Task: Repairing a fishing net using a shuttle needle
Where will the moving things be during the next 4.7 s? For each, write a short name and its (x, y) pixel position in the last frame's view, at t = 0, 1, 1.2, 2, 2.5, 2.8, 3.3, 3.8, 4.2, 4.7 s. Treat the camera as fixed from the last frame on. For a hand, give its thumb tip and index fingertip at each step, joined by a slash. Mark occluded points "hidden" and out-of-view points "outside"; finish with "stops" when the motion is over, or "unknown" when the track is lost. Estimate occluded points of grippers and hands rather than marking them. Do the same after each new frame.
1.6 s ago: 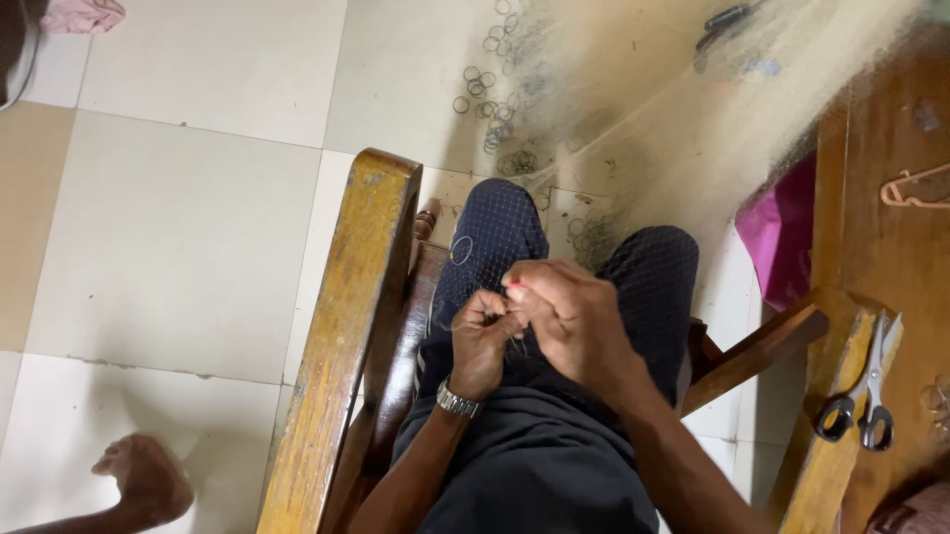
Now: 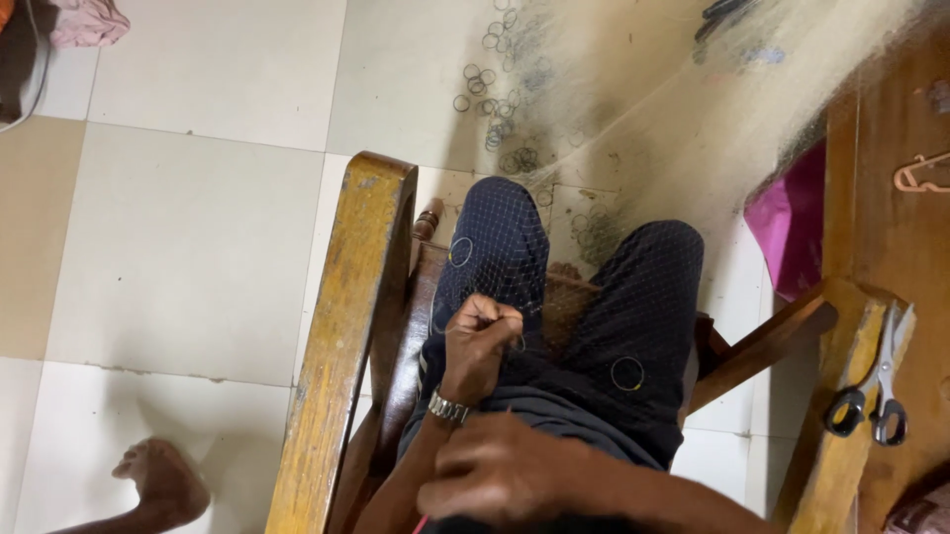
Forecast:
pink shuttle needle: (422, 524) (348, 513) (331, 489) (467, 288) (553, 317) (551, 316) (421, 500) (440, 533) (497, 497) (621, 360)
translucent fishing net: (653, 141) (655, 141) (659, 145) (667, 145) (675, 150) (680, 151) (680, 145) (685, 150) (710, 162) (715, 168)
left hand: (518, 322)/(492, 324) (496, 340)/(485, 328) (513, 351)/(494, 331) (498, 313)/(497, 320) (500, 298)/(503, 318) (502, 300)/(506, 316) (499, 294)/(513, 310) (537, 327)/(537, 312) (524, 312)/(530, 310) (530, 309)/(519, 299)
right hand: (439, 506)/(433, 496) (374, 506)/(362, 495) (360, 484)/(347, 478) (507, 301)/(496, 306) (578, 323)/(569, 313) (571, 324)/(564, 308) (432, 470)/(437, 461) (456, 517)/(445, 512) (523, 486)/(507, 479) (633, 382)/(624, 372)

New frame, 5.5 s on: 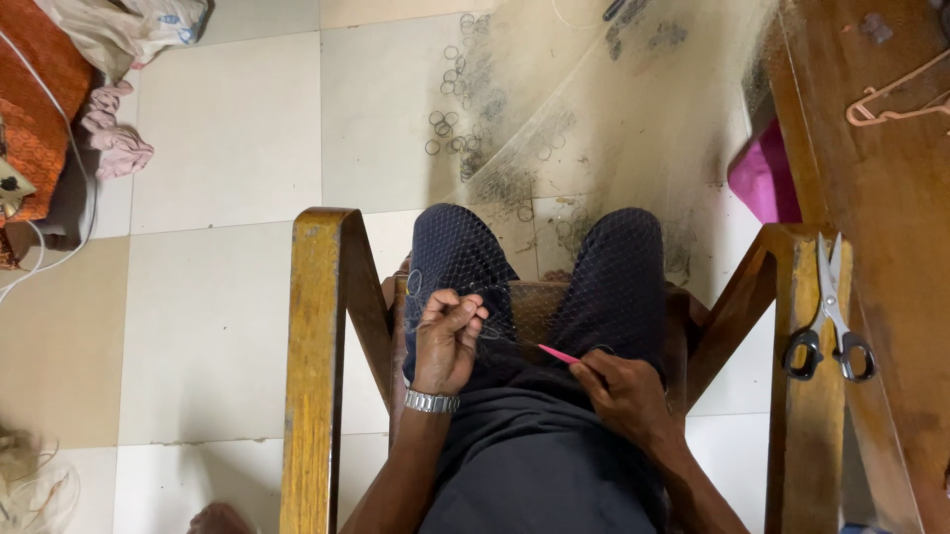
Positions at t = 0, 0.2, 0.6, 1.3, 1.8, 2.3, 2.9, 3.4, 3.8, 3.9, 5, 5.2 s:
pink shuttle needle: (561, 355) (576, 343) (572, 337) (777, 288) (525, 310) (516, 305) (504, 317) (473, 340) (426, 531) (404, 532) outside outside
translucent fishing net: (615, 151) (617, 151) (616, 152) (607, 148) (592, 146) (602, 148) (598, 145) (603, 146) (590, 143) (583, 144) (550, 144) (561, 144)
left hand: (471, 304)/(456, 302) (473, 305)/(457, 302) (474, 306)/(459, 305) (481, 318)/(470, 312) (473, 321)/(463, 305) (477, 324)/(469, 307) (475, 337)/(470, 316) (473, 330)/(464, 319) (470, 326)/(457, 319) (472, 326)/(460, 318) (484, 350)/(463, 337) (484, 344)/(463, 340)
right hand: (576, 366)/(582, 372) (587, 354)/(586, 353) (580, 352)/(592, 368) (770, 303)/(758, 274) (553, 315)/(546, 308) (540, 325)/(533, 311) (538, 299)/(528, 305) (482, 329)/(481, 333) (431, 525)/(420, 521) outside outside/(205, 533) outside/(199, 524)

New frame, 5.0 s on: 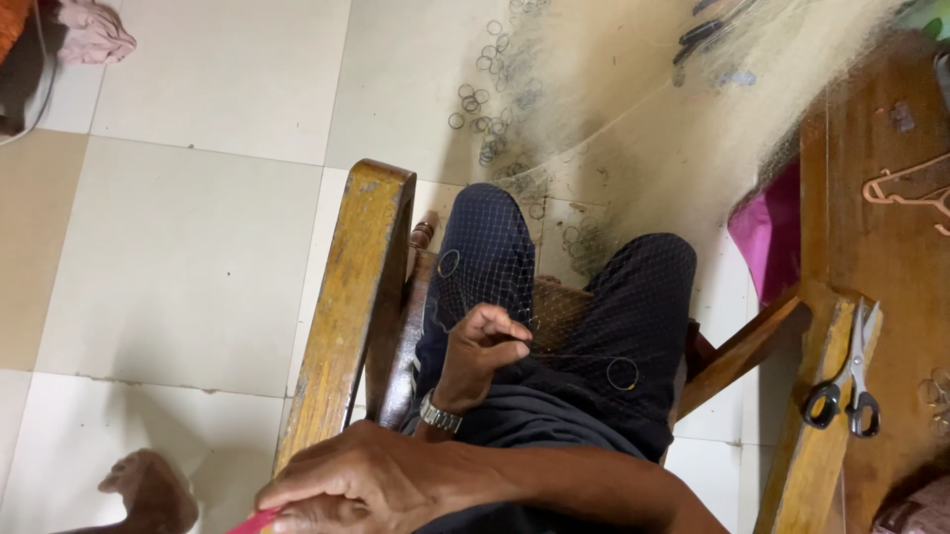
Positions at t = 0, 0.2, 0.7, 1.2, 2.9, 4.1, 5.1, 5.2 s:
pink shuttle needle: (255, 522) (255, 515) (522, 207) (551, 337) hidden (549, 316) (473, 299) (475, 301)
left hand: (528, 346)/(510, 330) (527, 340)/(509, 332) (518, 338)/(502, 330) (522, 330)/(505, 327) (515, 340)/(495, 329) (507, 319)/(505, 322) (518, 314)/(513, 308) (518, 312)/(513, 308)
right hand: (285, 530)/(254, 508) (284, 521)/(252, 497) (505, 288)/(495, 266) (580, 350)/(572, 334) (389, 525)/outside (583, 313)/(573, 313) (489, 315)/(489, 301) (489, 311)/(491, 302)

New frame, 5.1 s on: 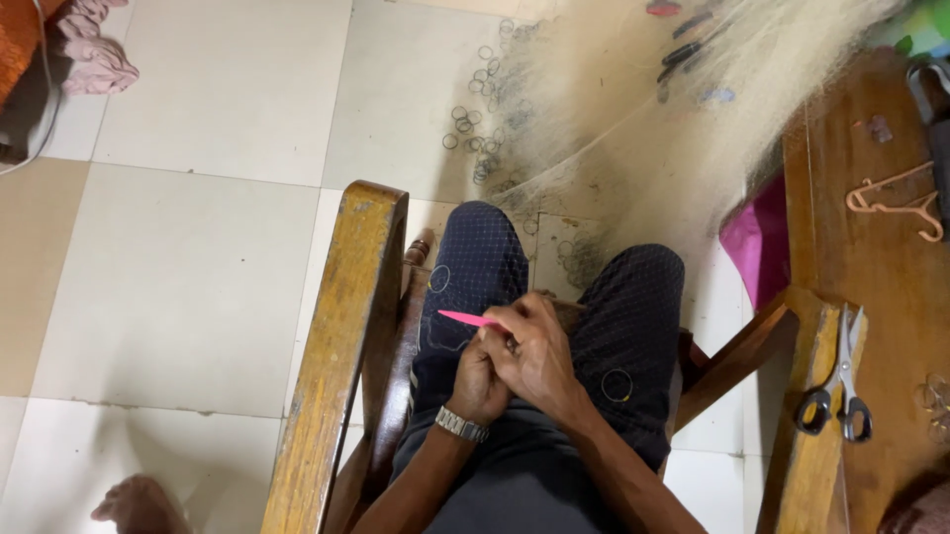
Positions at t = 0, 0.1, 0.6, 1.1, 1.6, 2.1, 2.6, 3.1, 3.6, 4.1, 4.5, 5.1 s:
pink shuttle needle: (468, 317) (470, 319) hidden hidden hidden hidden (561, 366) (570, 342) (570, 346) (542, 362) (526, 382) outside
translucent fishing net: (643, 166) (645, 168) (655, 171) (665, 179) (678, 183) (690, 190) (678, 183) stops
left hand: (513, 331)/(508, 325) (513, 329)/(508, 325) (512, 329)/(504, 335) (532, 352)/(532, 330) (523, 348)/(524, 339) (533, 350)/(518, 345) (525, 357)/(507, 352) (524, 361)/(511, 348) stops

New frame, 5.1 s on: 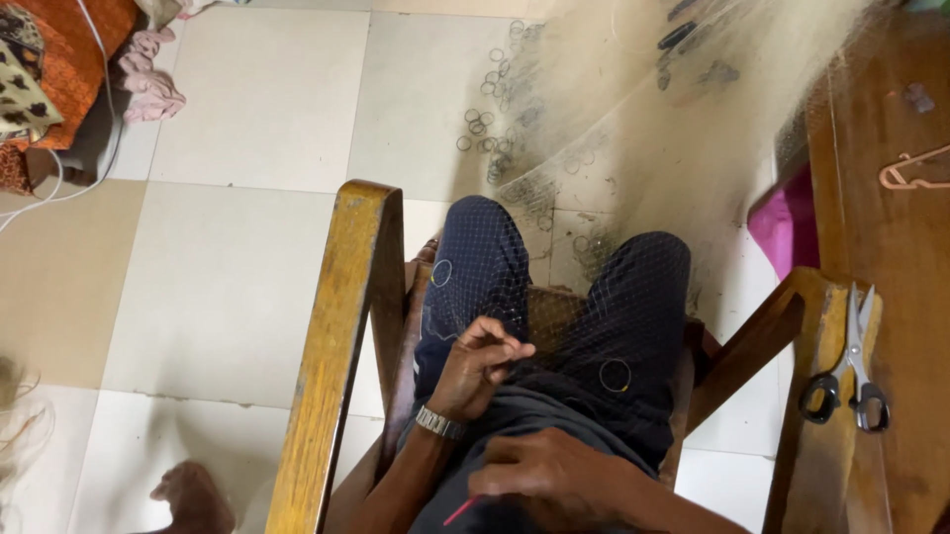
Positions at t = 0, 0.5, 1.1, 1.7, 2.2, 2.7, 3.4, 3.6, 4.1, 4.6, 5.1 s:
pink shuttle needle: (460, 510) outside (410, 501) (344, 462) (328, 407) (562, 456) (390, 498) (338, 446) (328, 436) (558, 317) (550, 344)
translucent fishing net: (647, 160) (642, 161) (643, 160) (633, 156) (644, 158) (636, 154) (673, 161) (680, 163) (668, 160) (645, 156) (640, 155)
left hand: (514, 349)/(500, 338) (513, 349)/(502, 338) (519, 351)/(512, 340) (527, 362)/(510, 343) (523, 347)/(500, 338) (517, 351)/(504, 335) (535, 353)/(511, 327) (537, 354)/(512, 333) (529, 343)/(508, 333) stops
right hand: (490, 485)/(471, 494) (491, 523)/(490, 532) outside (366, 473)/(349, 481) (340, 419)/(341, 432) (567, 458)/(548, 461) (414, 502)/(412, 506) (355, 464)/(353, 467) (353, 446)/(353, 458) (584, 324)/(578, 320) (580, 356)/(571, 341)

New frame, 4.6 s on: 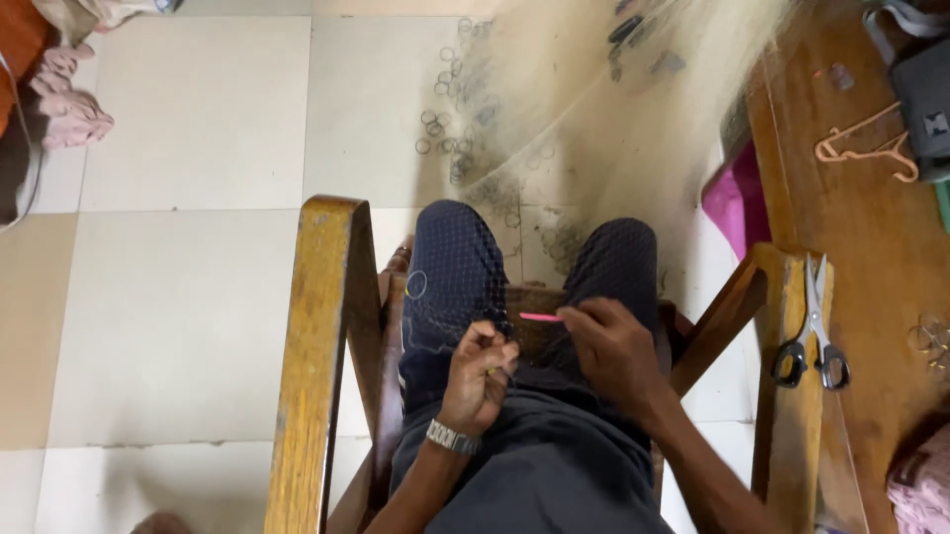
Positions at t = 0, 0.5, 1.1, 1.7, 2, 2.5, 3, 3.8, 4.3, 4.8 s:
pink shuttle needle: (542, 317) (537, 345) (493, 332) (483, 323) (466, 319) (500, 375) (520, 334) (511, 389) hidden hidden
left hand: (514, 350)/(490, 338) (514, 347)/(493, 334) (526, 346)/(504, 332) (518, 334)/(498, 319) (519, 330)/(501, 322) (515, 336)/(501, 318) (521, 339)/(497, 319) (520, 343)/(499, 319) (519, 353)/(507, 335) (523, 367)/(508, 347)
right hand: (568, 322)/(562, 318) (566, 354)/(556, 340) (524, 337)/(514, 321) (501, 329)/(515, 332) (480, 322)/(477, 313) (496, 361)/(488, 360) (556, 310)/(531, 315) (526, 366)/(533, 370) outside outside

